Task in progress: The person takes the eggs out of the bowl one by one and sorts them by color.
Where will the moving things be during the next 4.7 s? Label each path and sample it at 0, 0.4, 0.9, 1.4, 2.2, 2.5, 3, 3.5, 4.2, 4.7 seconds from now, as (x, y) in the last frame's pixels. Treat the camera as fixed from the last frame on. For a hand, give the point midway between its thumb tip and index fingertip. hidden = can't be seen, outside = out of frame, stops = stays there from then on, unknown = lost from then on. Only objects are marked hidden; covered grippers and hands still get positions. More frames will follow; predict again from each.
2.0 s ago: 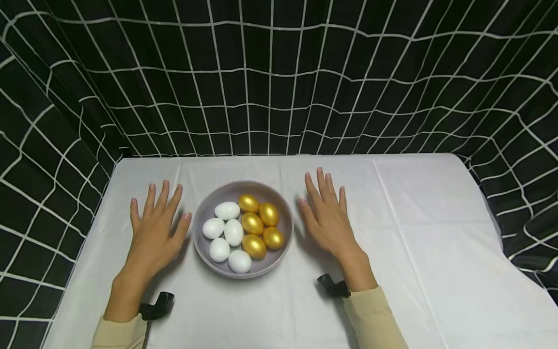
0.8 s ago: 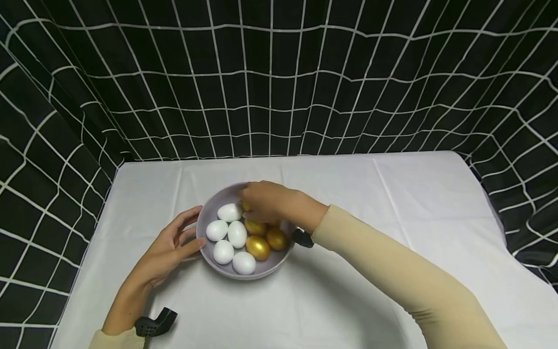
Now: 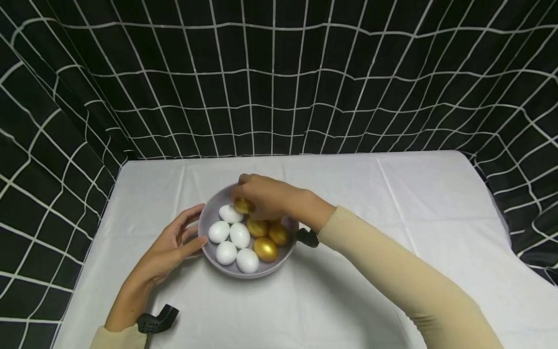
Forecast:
gold egg: (243, 205) (258, 196) (297, 190) (304, 196) (304, 200) stops
gold egg: (271, 213) (271, 213) (271, 213) (271, 213) (271, 213) (271, 213) (271, 213) (272, 205) (273, 196) (302, 191)
right hand: (259, 206) (270, 196) (306, 188) (313, 193) (312, 192) (305, 188) (274, 208) (280, 214) (282, 196) (312, 189)

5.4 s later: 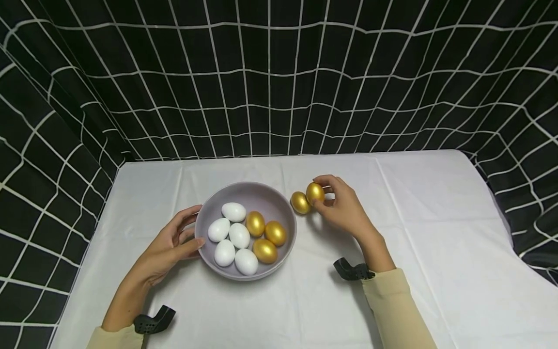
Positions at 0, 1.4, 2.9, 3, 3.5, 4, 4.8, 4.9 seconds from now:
gold egg: (255, 223) (255, 223) (249, 218) (247, 216) (258, 204) (292, 194) (315, 188) (318, 187)
right hand: (323, 191) (315, 188) (267, 215) (264, 213) (272, 202) (305, 193) (324, 187) (327, 187)

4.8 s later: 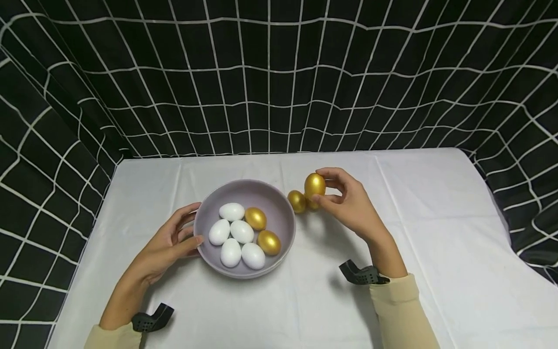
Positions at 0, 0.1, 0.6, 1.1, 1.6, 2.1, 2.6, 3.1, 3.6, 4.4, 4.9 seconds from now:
gold egg: (315, 186) (318, 185) (328, 186) (332, 194) stops
right hand: (323, 185) (327, 185) (335, 184) (339, 190) (337, 192) (336, 191) (333, 183) (290, 196) (266, 204) (261, 209) (265, 214)

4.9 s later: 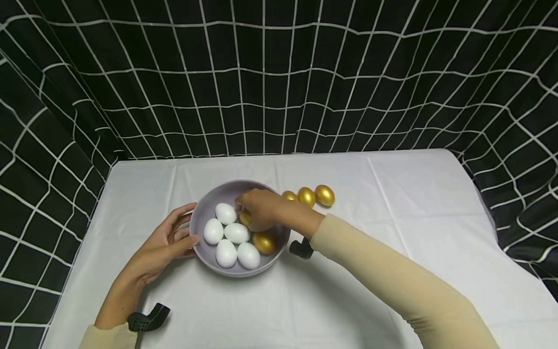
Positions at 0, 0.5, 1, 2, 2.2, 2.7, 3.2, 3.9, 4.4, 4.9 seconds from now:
gold egg: (246, 218) (251, 211) (266, 198) (333, 183) (336, 185) (342, 189) (342, 192) stops
right hand: (261, 214) (264, 211) (278, 196) (338, 180) (341, 182) (347, 185) (347, 187) (345, 179) (310, 189) (280, 207)

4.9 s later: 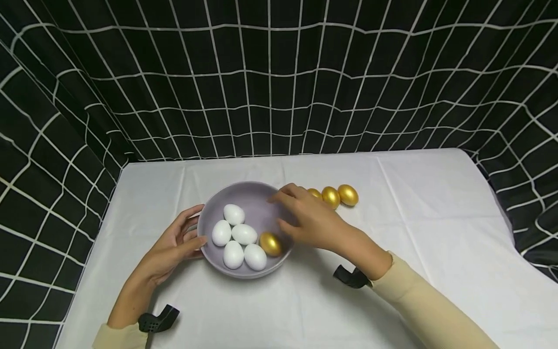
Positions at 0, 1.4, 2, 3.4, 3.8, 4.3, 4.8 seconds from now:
gold egg: (271, 244) (267, 238) (265, 230) (317, 186) (344, 179) (364, 185) (367, 192)
right hand: (287, 208) (280, 235) (276, 228) (326, 185) (350, 176) (368, 181) (370, 187)

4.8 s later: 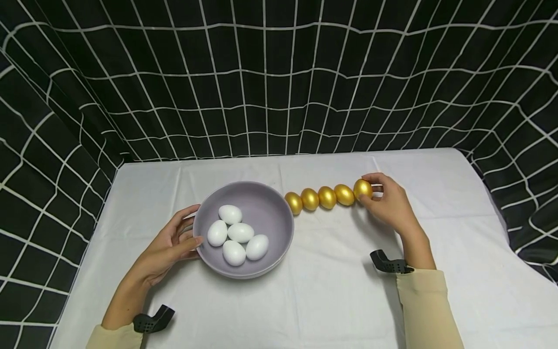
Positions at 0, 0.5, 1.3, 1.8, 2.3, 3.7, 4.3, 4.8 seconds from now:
white egg: (257, 247) (257, 247) (257, 247) (257, 247) (257, 247) (252, 252) (254, 246) (257, 233)
right hand: (366, 187) (365, 190) (364, 181) (322, 190) (288, 204) (271, 246) (268, 244) (269, 229)

